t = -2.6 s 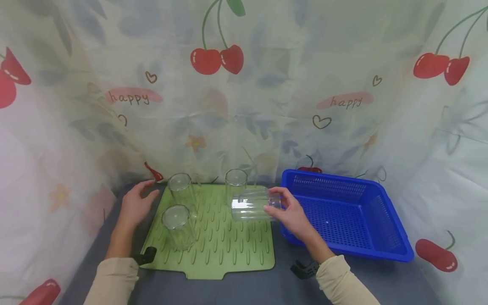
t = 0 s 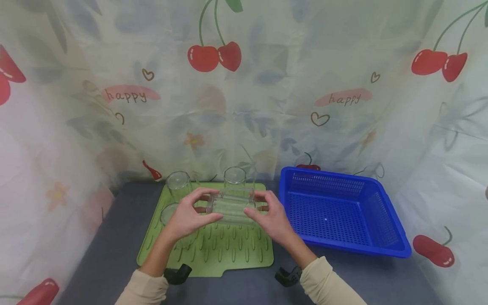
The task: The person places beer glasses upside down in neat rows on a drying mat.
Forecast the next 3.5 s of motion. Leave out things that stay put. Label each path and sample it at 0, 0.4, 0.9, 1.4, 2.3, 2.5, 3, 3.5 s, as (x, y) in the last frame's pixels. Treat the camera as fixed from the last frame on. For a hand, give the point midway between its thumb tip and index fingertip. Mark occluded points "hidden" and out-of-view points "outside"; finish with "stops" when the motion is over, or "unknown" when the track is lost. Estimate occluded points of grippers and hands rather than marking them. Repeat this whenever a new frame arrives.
clear glass beer mug: (232, 208) (229, 207) (229, 211) (228, 213) (231, 215) (232, 216) (233, 218) (235, 220)
left hand: (222, 202) (222, 200) (226, 199) (229, 201) (168, 178) (163, 181) (164, 189) (167, 203)
right hand: (248, 199) (247, 204) (234, 213) (231, 213) (234, 214) (234, 215) (234, 219) (237, 219)

